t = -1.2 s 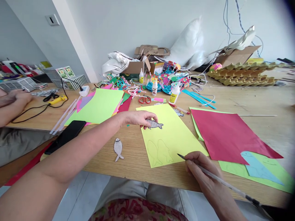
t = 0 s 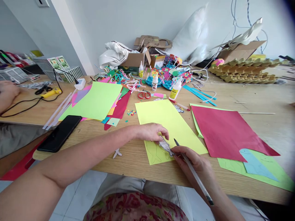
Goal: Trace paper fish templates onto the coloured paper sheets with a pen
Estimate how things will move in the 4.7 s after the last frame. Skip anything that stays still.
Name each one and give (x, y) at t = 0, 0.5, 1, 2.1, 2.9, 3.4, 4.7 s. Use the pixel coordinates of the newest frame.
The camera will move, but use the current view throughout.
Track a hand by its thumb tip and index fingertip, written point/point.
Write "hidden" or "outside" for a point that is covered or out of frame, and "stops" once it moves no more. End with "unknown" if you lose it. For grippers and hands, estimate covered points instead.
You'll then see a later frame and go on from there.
clear ballpoint pen: (192, 171) (189, 170) (186, 170) (186, 171) (199, 161) (185, 150) (185, 152)
left hand: (159, 140)/(167, 142) (154, 139)/(161, 146) (155, 139)/(162, 148) (157, 142)/(162, 147) stops
right hand: (178, 154)/(173, 152) (177, 153)/(171, 152) (176, 155)/(169, 153) (175, 156)/(168, 155) (175, 150)/(171, 153) (168, 151)/(167, 151) (168, 150)/(166, 151)

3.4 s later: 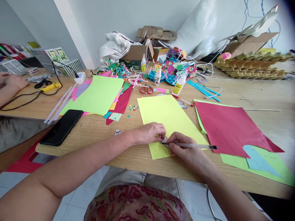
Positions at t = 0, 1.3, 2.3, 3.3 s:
clear ballpoint pen: (189, 145) (189, 148) (198, 152) (213, 167)
right hand: (171, 146)/(170, 146) (171, 145)/(169, 146) (178, 150)/(176, 151) (187, 148)/(186, 148)

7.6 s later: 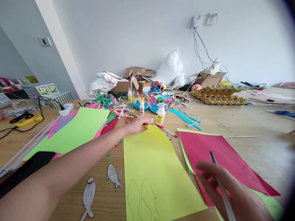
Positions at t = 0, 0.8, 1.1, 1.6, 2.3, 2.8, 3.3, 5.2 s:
clear ballpoint pen: (222, 187) (173, 138) (174, 139) (182, 139) (185, 166) (171, 145) (174, 145) (148, 126)
wide grey paper fish template: (167, 135) (167, 135) (166, 134) (177, 130) (157, 174) (147, 176) stops
left hand: (145, 130)/(147, 131) (137, 140)/(144, 143) (137, 141)/(144, 143) (141, 134)/(149, 130) (156, 163)/(161, 158) (146, 166)/(151, 163) (145, 167)/(152, 165) (146, 169)/(153, 167)
right hand: (198, 172)/(193, 161) (174, 139)/(169, 134) (173, 141)/(170, 135) (180, 138)/(180, 135) (182, 163)/(181, 158) (173, 145)/(169, 142) (176, 144)/(170, 142) (143, 126)/(143, 123)

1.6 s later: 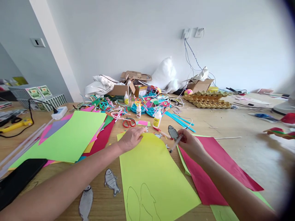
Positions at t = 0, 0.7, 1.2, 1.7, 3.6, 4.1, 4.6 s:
clear ballpoint pen: (177, 141) (182, 166) (168, 147) (170, 147) (145, 129) stops
wide grey paper fish template: (173, 133) (156, 176) (146, 179) stops
left hand: (139, 136)/(146, 133) (155, 165)/(159, 160) (144, 169)/(150, 165) (144, 170)/(150, 168) stops
right hand: (176, 140)/(176, 137) (179, 164)/(177, 159) (169, 146)/(166, 144) (172, 146)/(167, 144) (141, 128)/(140, 126) stops

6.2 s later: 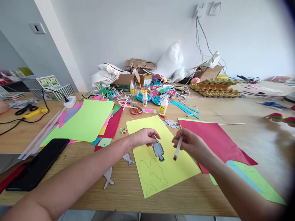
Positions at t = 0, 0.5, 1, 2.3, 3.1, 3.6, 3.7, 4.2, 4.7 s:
clear ballpoint pen: (178, 147) (182, 168) (180, 170) (181, 180) (178, 180) stops
wide grey paper fish template: (158, 149) (172, 166) (170, 166) stops
left hand: (158, 144)/(160, 141) (171, 159)/(173, 156) (151, 150)/(159, 155) (156, 161)/(166, 164) (152, 158)/(165, 163) (148, 153)/(164, 159) (150, 155)/(164, 161) (154, 161)/(165, 168) (154, 163)/(165, 168)
right hand: (173, 138)/(177, 138) (177, 164)/(179, 160) (176, 165)/(177, 165) (178, 174)/(176, 172) (180, 176)/(172, 171) (179, 174)/(171, 170) (179, 174)/(171, 170) (178, 174)/(171, 170) (176, 173)/(172, 169)

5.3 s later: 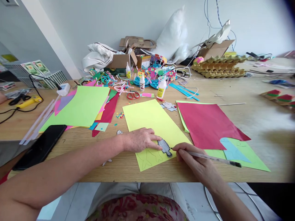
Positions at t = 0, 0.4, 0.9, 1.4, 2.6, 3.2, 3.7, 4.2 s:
clear ballpoint pen: (206, 157) (198, 162) (196, 162) (197, 164) (202, 164) (203, 162) stops
left hand: (150, 144)/(161, 150) (156, 148)/(161, 154) (157, 150)/(163, 154) (157, 150)/(163, 154) (159, 153)/(167, 156) stops
right hand: (178, 149)/(174, 152) (174, 154)/(174, 158) (173, 155)/(173, 158) (173, 155)/(174, 160) (179, 158)/(179, 163) (180, 156)/(180, 160) stops

